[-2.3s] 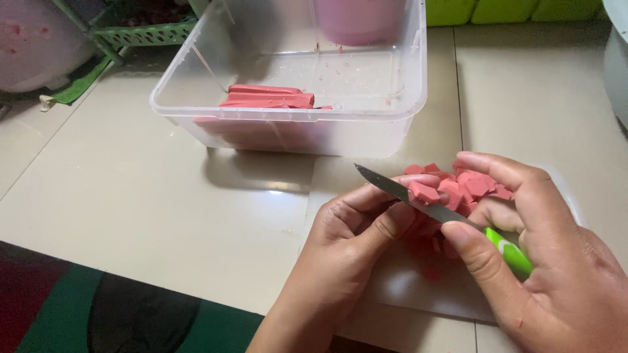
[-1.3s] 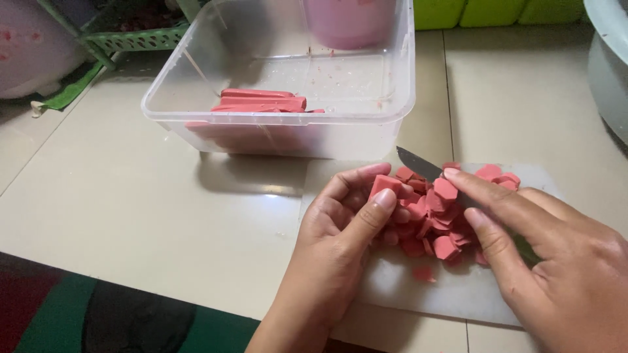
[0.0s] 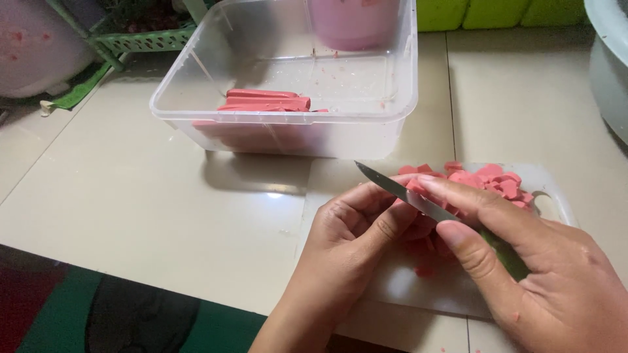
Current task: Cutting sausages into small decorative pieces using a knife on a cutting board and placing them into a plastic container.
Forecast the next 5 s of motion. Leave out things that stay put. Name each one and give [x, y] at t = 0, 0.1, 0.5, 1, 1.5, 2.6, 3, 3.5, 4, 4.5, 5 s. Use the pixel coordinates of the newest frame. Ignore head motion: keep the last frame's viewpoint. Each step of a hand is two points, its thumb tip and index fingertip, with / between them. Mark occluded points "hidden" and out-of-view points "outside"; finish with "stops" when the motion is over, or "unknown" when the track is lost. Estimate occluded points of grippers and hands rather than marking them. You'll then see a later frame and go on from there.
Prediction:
small knife with green handle: [449, 217] [449, 216] [455, 218] [459, 216] [480, 199] [507, 191] [448, 218] [452, 219] [458, 222] [462, 226] [457, 223]
pink sausage piece: [412, 192] [412, 193] [415, 196] [420, 206] [398, 188] [403, 188] [409, 188] [412, 189] [416, 191] [416, 194] [419, 202]
left hand: [410, 204]/[430, 187] [412, 203]/[431, 187] [409, 207]/[431, 182] [417, 216]/[437, 184] [397, 192]/[416, 179] [400, 196]/[419, 170] [404, 204]/[424, 172] [409, 202]/[434, 187] [409, 208]/[435, 178] [412, 210]/[438, 188] [413, 215]/[438, 186]
right hand: [445, 227]/[416, 179] [448, 228]/[418, 180] [450, 230]/[452, 164] [449, 229]/[453, 169] [480, 209]/[459, 167] [502, 201]/[498, 148] [448, 233]/[425, 178] [453, 230]/[425, 181] [456, 236]/[425, 183] [458, 240]/[427, 186] [456, 242]/[433, 178]

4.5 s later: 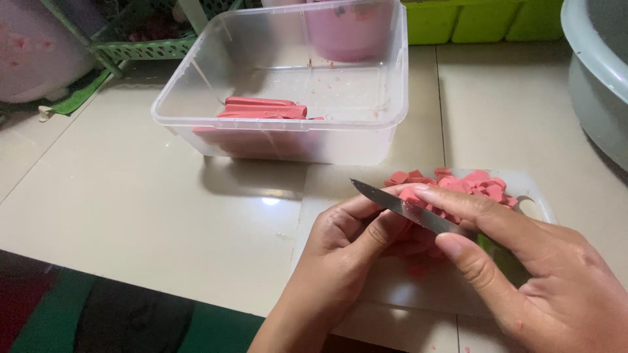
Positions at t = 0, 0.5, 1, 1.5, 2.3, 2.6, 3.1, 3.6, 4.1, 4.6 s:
small knife with green handle: [449, 227] [446, 224] [447, 226] [490, 212] [487, 212] [481, 189] [474, 198] [501, 190] [452, 207] [434, 209]
pink sausage piece: [407, 197] [410, 204] [415, 224] [402, 211] [401, 206] [403, 208] [401, 200] [397, 197] [409, 208] [409, 206]
left hand: [403, 211]/[428, 191] [405, 216]/[428, 189] [411, 237]/[435, 215] [396, 218]/[418, 195] [397, 214]/[416, 190] [408, 223]/[418, 178] [391, 208]/[406, 172] [392, 209]/[409, 181] [404, 221]/[421, 199] [409, 217]/[430, 211]
right hand: [446, 239]/[417, 190] [445, 243]/[424, 182] [447, 244]/[419, 195] [491, 229]/[454, 181] [488, 228]/[455, 184] [486, 227]/[451, 177] [492, 223]/[461, 165] [514, 231]/[452, 181] [462, 224]/[434, 189] [442, 225]/[410, 192]

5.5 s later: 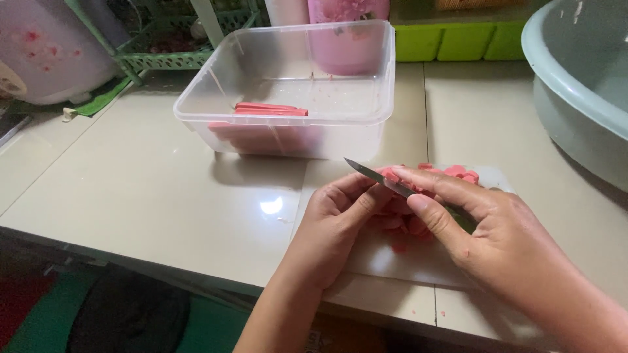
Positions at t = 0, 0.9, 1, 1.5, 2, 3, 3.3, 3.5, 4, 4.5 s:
small knife with green handle: [412, 194] [415, 189] [424, 185] [450, 175] [459, 180] [411, 199] [413, 196] [415, 196] [447, 187] [451, 182]
pink sausage piece: [389, 178] [389, 182] [388, 186] [377, 183] [389, 181] [390, 183] [392, 189] [392, 192] [378, 176] [384, 179]
left hand: [386, 187]/[408, 182] [387, 191]/[404, 186] [387, 190]/[406, 177] [365, 174]/[393, 164] [389, 185]/[402, 172] [388, 191]/[406, 184] [391, 197]/[407, 189] [389, 197]/[408, 189] [376, 176]/[388, 166] [375, 180]/[391, 167]
right hand: [415, 205]/[388, 175] [412, 200]/[393, 162] [424, 200]/[402, 161] [459, 209]/[426, 167] [453, 190]/[450, 146] [411, 210]/[390, 176] [413, 206]/[410, 175] [412, 203]/[411, 176] [446, 200]/[428, 165] [459, 221]/[428, 170]

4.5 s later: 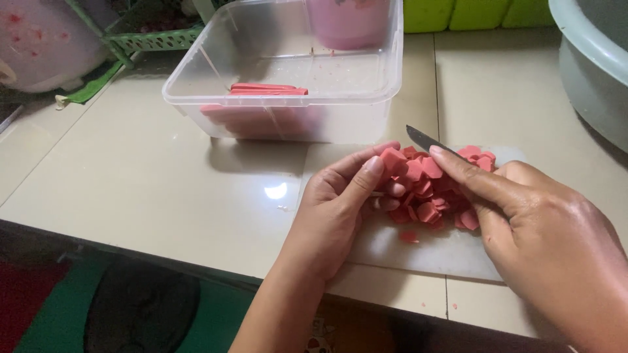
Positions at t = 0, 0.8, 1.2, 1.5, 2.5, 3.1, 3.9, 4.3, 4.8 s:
small knife with green handle: [465, 163] [434, 181] [431, 181] [431, 181] [439, 173] [461, 179] [426, 184] [427, 180] [423, 177]
pink sausage piece: [391, 162] [407, 165] [406, 165] [405, 166] [397, 171] [385, 162] [396, 163] [395, 160] [391, 165]
left hand: [381, 163]/[398, 148] [405, 176]/[423, 162] [403, 175]/[421, 162] [402, 176]/[419, 162] [393, 176]/[407, 157] [372, 156]/[396, 143] [391, 172]/[408, 160] [392, 171]/[407, 154] [383, 169]/[404, 161]
right hand: [473, 206]/[440, 151] [437, 192]/[407, 161] [434, 192]/[404, 160] [435, 193]/[406, 161] [433, 188]/[419, 145] [476, 195]/[439, 146] [431, 198]/[402, 162] [427, 193]/[400, 152] [421, 188]/[422, 142]

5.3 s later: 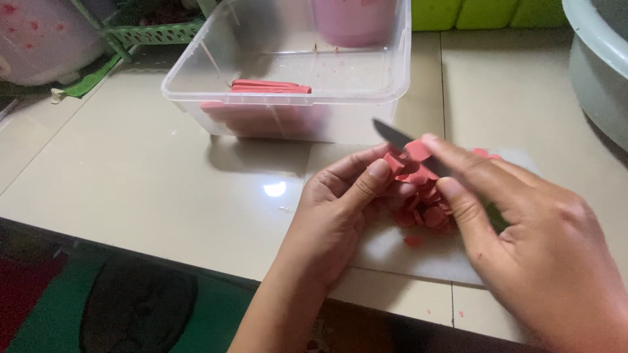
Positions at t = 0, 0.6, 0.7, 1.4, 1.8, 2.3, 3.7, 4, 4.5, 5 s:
small knife with green handle: [444, 171] [488, 161] [490, 171] [426, 185] [419, 184] [423, 180] [498, 171] [435, 183] [425, 185] [426, 188]
left hand: [383, 167]/[397, 149] [388, 169]/[402, 141] [393, 172]/[401, 143] [391, 173]/[396, 140] [387, 174]/[384, 145] [388, 178]/[360, 131] [395, 171]/[403, 148] [389, 168]/[397, 155] [377, 162]/[388, 161] [384, 170]/[397, 152]
right hand: [453, 192]/[425, 143] [502, 198]/[458, 150] [488, 183]/[482, 123] [429, 198]/[408, 162] [421, 193]/[419, 155] [420, 189]/[423, 149] [486, 172]/[494, 129] [441, 191]/[422, 156] [428, 194]/[404, 157] [429, 197]/[415, 152]

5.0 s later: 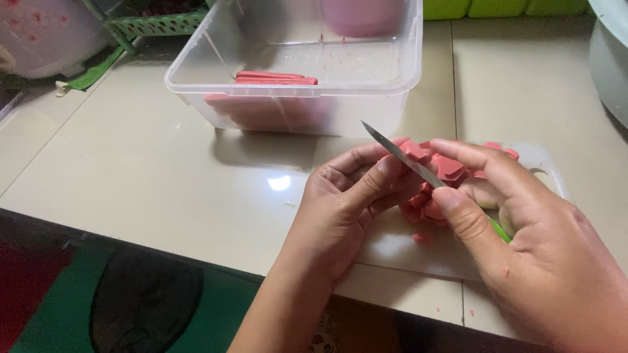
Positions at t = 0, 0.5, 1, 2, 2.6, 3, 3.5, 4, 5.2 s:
small knife with green handle: [439, 183] [440, 181] [452, 172] [480, 169] [441, 184] [440, 182] [437, 183] [433, 177] [484, 160]
left hand: [395, 164]/[408, 146] [393, 164]/[416, 148] [397, 166]/[395, 129] [400, 165]/[405, 136] [404, 163]/[418, 146] [406, 164]/[420, 147] [402, 166]/[419, 146] [393, 163]/[417, 161] [390, 156]/[404, 127]
right hand: [442, 192]/[427, 145] [439, 193]/[449, 140] [449, 187]/[438, 139] [497, 180]/[466, 137] [446, 193]/[429, 151] [444, 192]/[423, 151] [439, 194]/[423, 146] [432, 187]/[445, 131] [499, 176]/[482, 125]

